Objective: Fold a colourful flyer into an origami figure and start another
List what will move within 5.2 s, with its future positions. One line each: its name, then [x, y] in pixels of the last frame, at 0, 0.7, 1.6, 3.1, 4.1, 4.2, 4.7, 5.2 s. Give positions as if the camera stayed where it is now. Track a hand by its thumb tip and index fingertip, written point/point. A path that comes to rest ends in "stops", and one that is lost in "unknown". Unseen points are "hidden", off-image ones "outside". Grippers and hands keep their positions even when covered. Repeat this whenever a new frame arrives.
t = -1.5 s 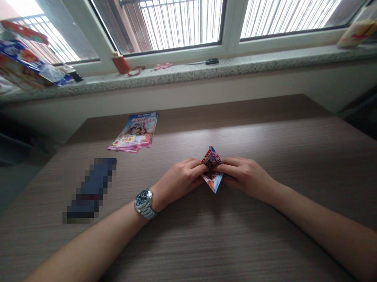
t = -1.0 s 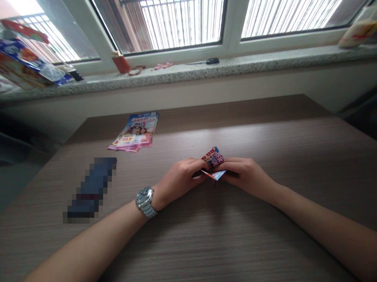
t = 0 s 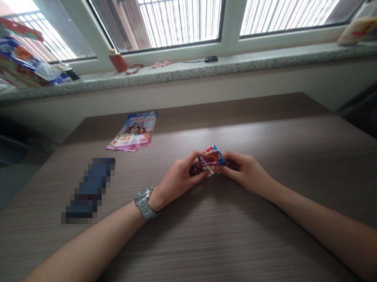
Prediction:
folded colourful flyer: [211, 161] [212, 165] [211, 166] [213, 171] [207, 166] [208, 166] [211, 167] [214, 166]
left hand: [210, 174]/[209, 160] [203, 164]/[203, 164] [203, 165]/[200, 166] [204, 173]/[212, 158] [205, 170]/[206, 159] [204, 169]/[209, 157] [206, 172]/[211, 165] [207, 177]/[212, 171]
right hand: [218, 168]/[216, 166] [220, 164]/[218, 165] [220, 163]/[223, 166] [220, 165]/[222, 166] [222, 172]/[212, 171] [223, 172]/[213, 172] [225, 172]/[216, 170] [224, 169]/[215, 161]

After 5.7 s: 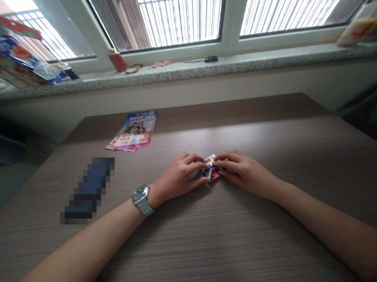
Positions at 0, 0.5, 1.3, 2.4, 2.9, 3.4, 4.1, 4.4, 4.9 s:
right hand: [221, 173]/[211, 169] [220, 174]/[209, 169] [215, 176]/[214, 180] [216, 179]/[215, 179] [220, 182]/[210, 180] [221, 186]/[209, 184] [223, 182]/[211, 178] [226, 172]/[213, 168] [225, 171]/[213, 166]

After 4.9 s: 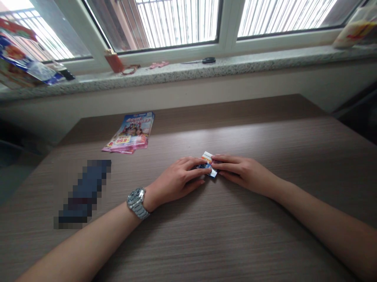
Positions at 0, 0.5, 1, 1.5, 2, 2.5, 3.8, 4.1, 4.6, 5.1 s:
left hand: [203, 181]/[214, 172] [202, 176]/[210, 173] [199, 173]/[207, 171] [195, 171]/[202, 172] [196, 169]/[201, 165] [200, 173]/[208, 159] [197, 170]/[201, 162] [199, 174]/[205, 168] [201, 180]/[211, 173] [202, 181]/[213, 177]
right hand: [222, 173]/[211, 168] [221, 175]/[210, 171] [220, 178]/[210, 170] [220, 174]/[210, 165] [222, 167]/[220, 157] [218, 167]/[213, 164] [217, 178]/[208, 175] [221, 170]/[215, 167] [223, 168]/[214, 163] [222, 170]/[212, 165]

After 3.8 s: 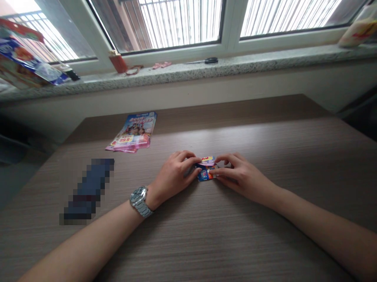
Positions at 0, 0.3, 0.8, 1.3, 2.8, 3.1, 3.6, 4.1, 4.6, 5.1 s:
folded colourful flyer: [207, 168] [212, 166] [214, 166] [213, 168] [210, 173] stops
left hand: [199, 170]/[203, 162] [201, 174]/[207, 167] [203, 180]/[212, 173] [204, 180]/[214, 177] [208, 183]/[210, 175] stops
right hand: [219, 177]/[210, 175] [223, 170]/[217, 167] [225, 168]/[216, 163] [223, 170]/[214, 165] [219, 177]/[207, 172] [216, 178]/[211, 174] [212, 180]/[212, 180] [211, 181]/[213, 178] [218, 185]/[209, 179] [222, 186]/[211, 182]

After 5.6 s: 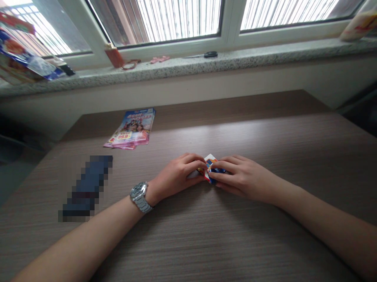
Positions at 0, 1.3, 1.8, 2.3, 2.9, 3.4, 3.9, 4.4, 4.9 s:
folded colourful flyer: [210, 168] [213, 156] [211, 159] [211, 160] [210, 162] [215, 159] [213, 161] [211, 162] [211, 163]
left hand: [206, 178]/[208, 172] [207, 183]/[216, 167] [209, 189]/[217, 169] [210, 194]/[218, 169] [209, 193]/[216, 169] [208, 197]/[217, 170] [203, 191]/[217, 170] [200, 190]/[215, 172] [199, 189]/[216, 173]
right hand: [218, 184]/[208, 176] [225, 164]/[214, 157] [224, 163]/[212, 156] [218, 165]/[209, 152] [211, 170]/[204, 152] [216, 165]/[215, 144] [216, 168]/[210, 147] [211, 175]/[204, 153] [210, 175]/[205, 152]

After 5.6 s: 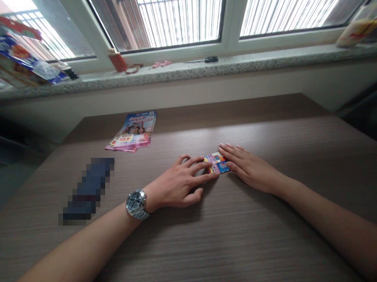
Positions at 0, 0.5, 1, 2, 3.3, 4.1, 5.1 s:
left hand: [202, 190]/[222, 175] [202, 191]/[221, 176] [201, 190]/[222, 175] [200, 188]/[220, 175] [199, 176]/[210, 164] [202, 179]/[213, 164] [201, 181]/[211, 163]
right hand: [227, 166]/[218, 150] [229, 165]/[218, 151] [221, 170]/[218, 153] [229, 168]/[218, 157] [214, 176]/[206, 157] [220, 165]/[211, 154] [228, 167]/[217, 154]

